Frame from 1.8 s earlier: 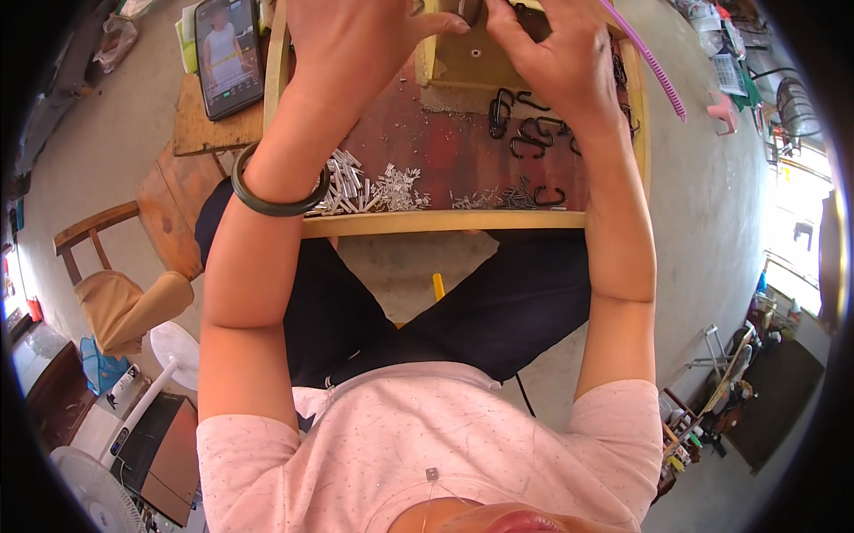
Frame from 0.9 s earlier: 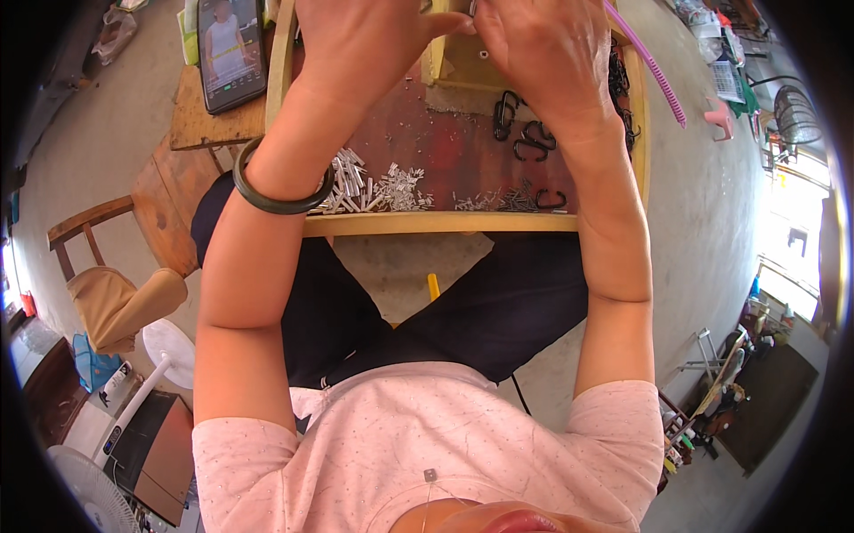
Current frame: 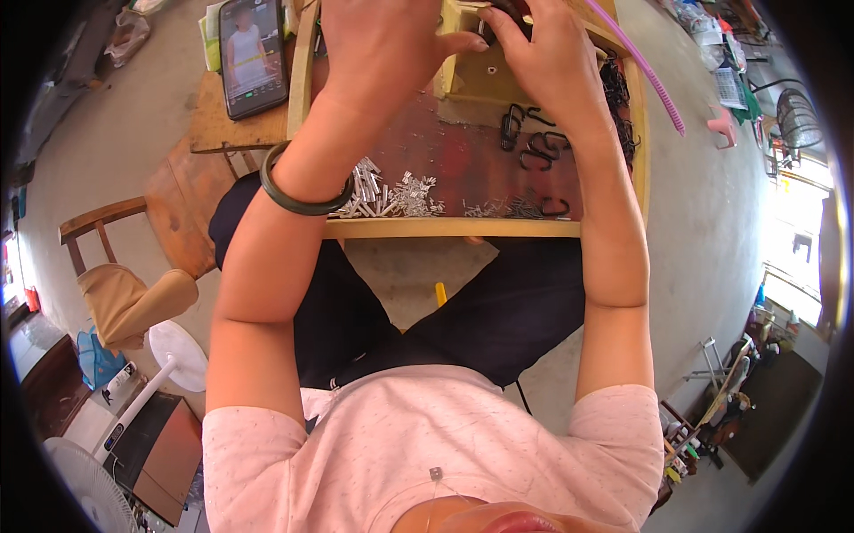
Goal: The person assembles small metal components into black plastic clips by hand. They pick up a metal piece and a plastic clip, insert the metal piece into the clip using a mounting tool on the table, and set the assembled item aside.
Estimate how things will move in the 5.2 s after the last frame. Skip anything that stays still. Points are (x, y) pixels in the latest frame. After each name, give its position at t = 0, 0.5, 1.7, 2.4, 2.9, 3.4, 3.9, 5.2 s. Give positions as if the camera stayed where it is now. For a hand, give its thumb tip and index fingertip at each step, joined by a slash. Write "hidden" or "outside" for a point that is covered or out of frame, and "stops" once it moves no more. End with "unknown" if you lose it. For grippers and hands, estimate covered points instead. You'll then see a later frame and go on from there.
black carabiner clip with silver gate: (486, 28) (486, 25) (426, 23) stops
small silver metal tube: hidden hidden hidden hidden (457, 96) (503, 99) (496, 81) (516, 97)
left hand: (469, 35)/outside (477, 48)/outside outside outside/(376, 4) (410, 18)/(390, 11) (473, 98)/(484, 79) (482, 91)/(491, 72) (507, 107)/(509, 92)
right hand: (494, 6)/outside (516, 8)/outside (500, 76)/(499, 62) (385, 144)/(381, 136) (458, 110)/(447, 90) (518, 96)/(506, 85) (532, 125)/(532, 113) (534, 96)/(532, 84)

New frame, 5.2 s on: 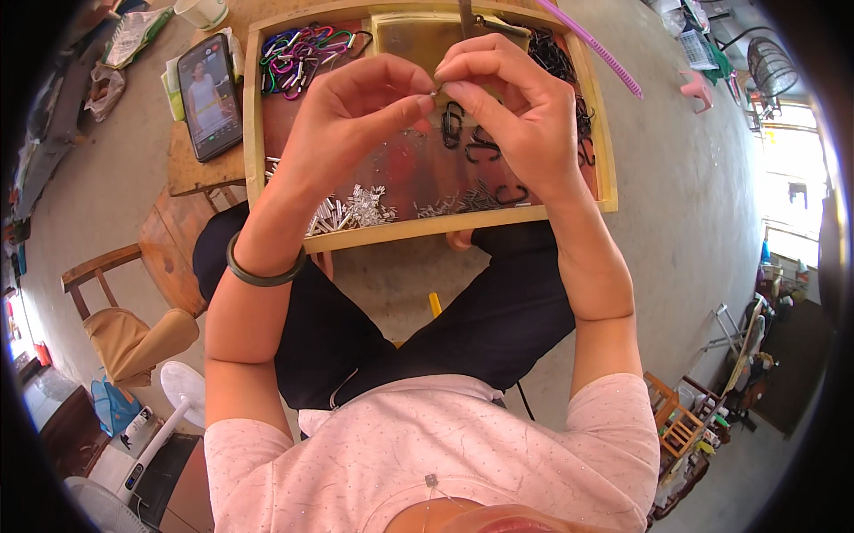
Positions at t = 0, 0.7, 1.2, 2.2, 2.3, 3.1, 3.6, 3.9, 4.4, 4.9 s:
small silver metal tube: (435, 92) (415, 78) (414, 92) (410, 82) (408, 80) (424, 93) (425, 90) (424, 91) (421, 88) (417, 85)
left hand: (426, 103)/(430, 89) (411, 96)/(415, 96) (405, 91)/(408, 90) (400, 87)/(403, 83) (400, 87)/(403, 83) (414, 102)/(415, 92) (414, 98)/(415, 88) (408, 95)/(411, 90) (399, 95)/(407, 82) (400, 97)/(404, 84)
right hand: (452, 86)/(446, 75) (448, 105)/(431, 84) (448, 193)/(465, 172) (433, 176)/(429, 169) (428, 176)/(429, 171) (440, 86)/(432, 91) (436, 88)/(429, 90) (429, 94)/(424, 97) (429, 92)/(426, 95) (430, 91)/(422, 76)

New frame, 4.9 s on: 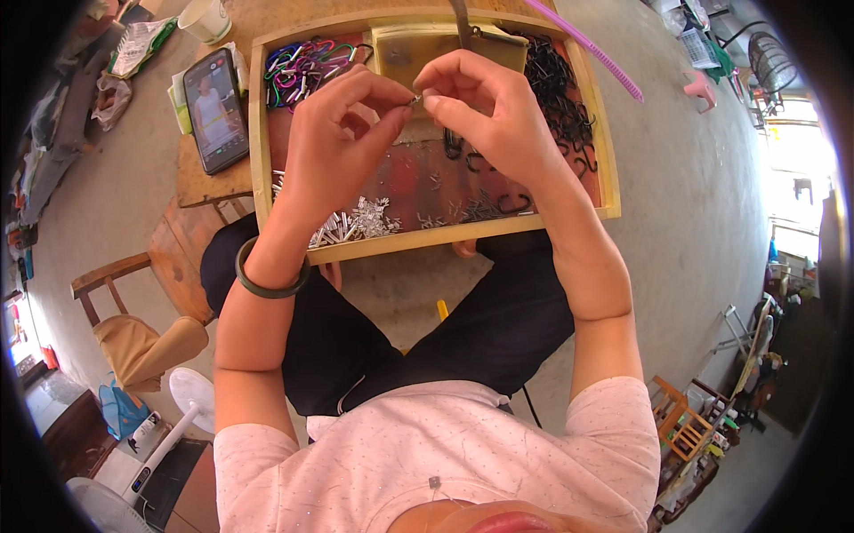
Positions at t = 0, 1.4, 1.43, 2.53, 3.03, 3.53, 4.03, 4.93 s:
black carabiner clip body: (452, 144) (452, 144) (452, 144) (377, 71) (404, 46) (404, 39) (404, 41) hidden
small silver metal tube: (416, 99) (399, 44) (399, 44) hidden (398, 50) (399, 39) (396, 37) hidden
left hand: (401, 111)/(403, 98) (327, 49)/(327, 44) (327, 49)/(327, 43) (367, 78)/(373, 85) (393, 48)/(392, 54) (403, 48)/(380, 50) (400, 48)/(380, 55) (394, 67)/(367, 86)
right hand: (428, 105)/(421, 90) (431, 74)/(441, 70) (436, 91)/(445, 81) (407, 84)/(385, 49) (420, 57)/(418, 11) (410, 56)/(412, 8) (414, 58)/(414, 10) (410, 29)/outside

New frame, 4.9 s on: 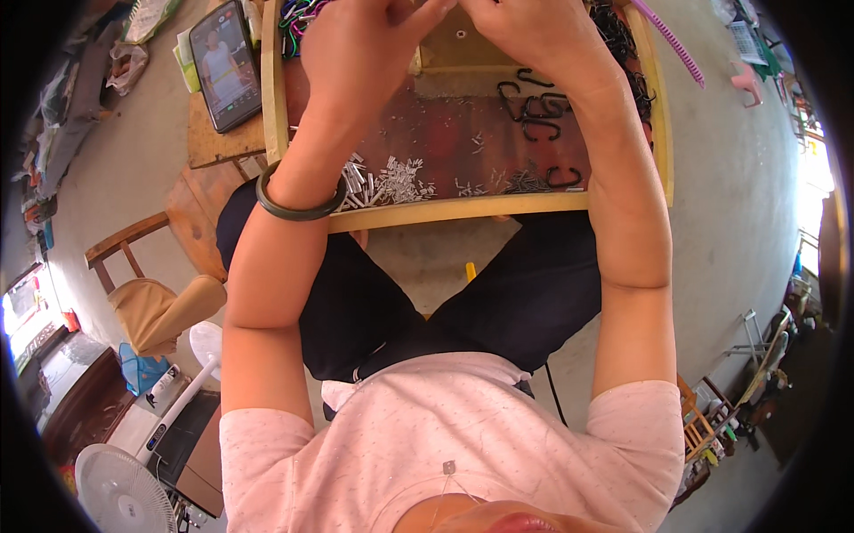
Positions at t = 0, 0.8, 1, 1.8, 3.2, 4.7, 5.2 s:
left hand: (435, 13)/(402, 33) (421, 5)/outside (420, 2)/outside (430, 5)/outside outside outside outside
right hand: outside outside outside outside (455, 115)/(450, 100) (446, 103)/(446, 92) outside

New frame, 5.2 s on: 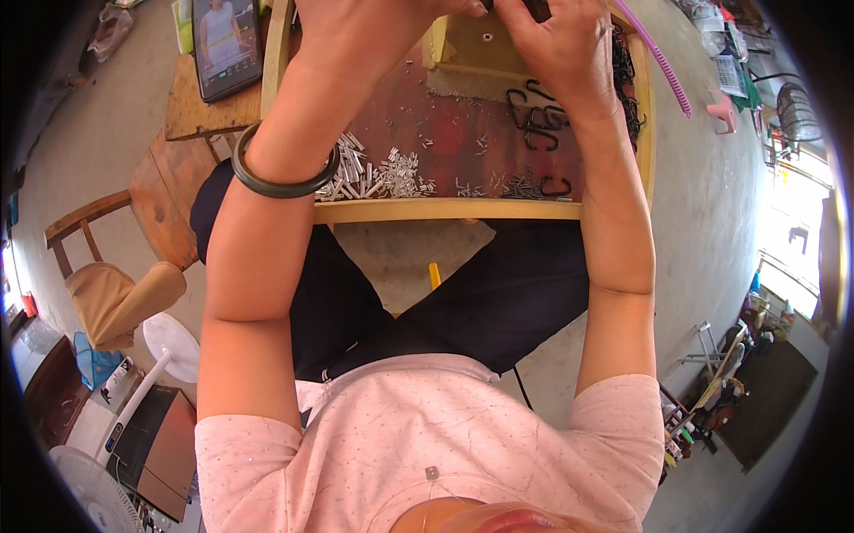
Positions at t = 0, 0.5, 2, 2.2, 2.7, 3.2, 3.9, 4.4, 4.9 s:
black carabiner clip body: (486, 4) outside outside outside (380, 20) (380, 20) hidden hidden hidden
small silver metal tube: hidden outside outside outside (404, 19) hidden hidden hidden hidden
left hand: outside outside (461, 2)/outside (448, 1)/outside outside outside (465, 50)/(473, 34) (490, 62)/(496, 43) (492, 62)/(494, 48)
right hand: outside outside outside outside outside (362, 111)/(360, 106) (523, 52)/(509, 40) (536, 113)/(533, 102) (529, 194)/(533, 161)

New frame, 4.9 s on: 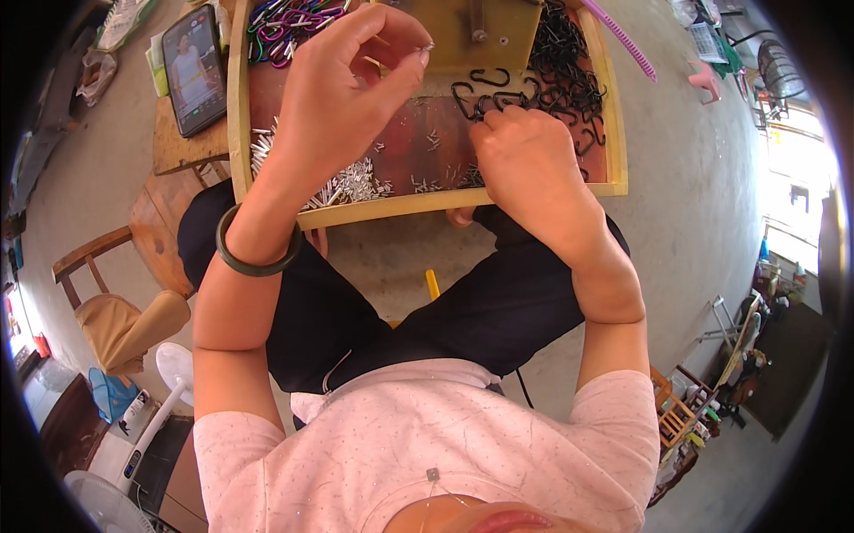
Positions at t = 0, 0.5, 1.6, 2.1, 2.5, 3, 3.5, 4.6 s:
small silver metal tube: (428, 48) (430, 48) (425, 57) (397, 47) (405, 48) (416, 50) (420, 40) (421, 42)
left hand: (416, 59)/(417, 45) (416, 61)/(414, 47) (419, 64)/(418, 60) (388, 49)/(390, 51) (388, 53)/(391, 49) (407, 54)/(411, 53) (401, 39)/(412, 47) (405, 49)/(402, 44)
right hand: (496, 183)/(492, 149) (489, 171)/(484, 151) (443, 66)/(438, 52) (452, 133)/(450, 126) (447, 162)/(445, 151) (449, 79)/(443, 67) (431, 26)/(418, 23) (432, 42)/(426, 45)

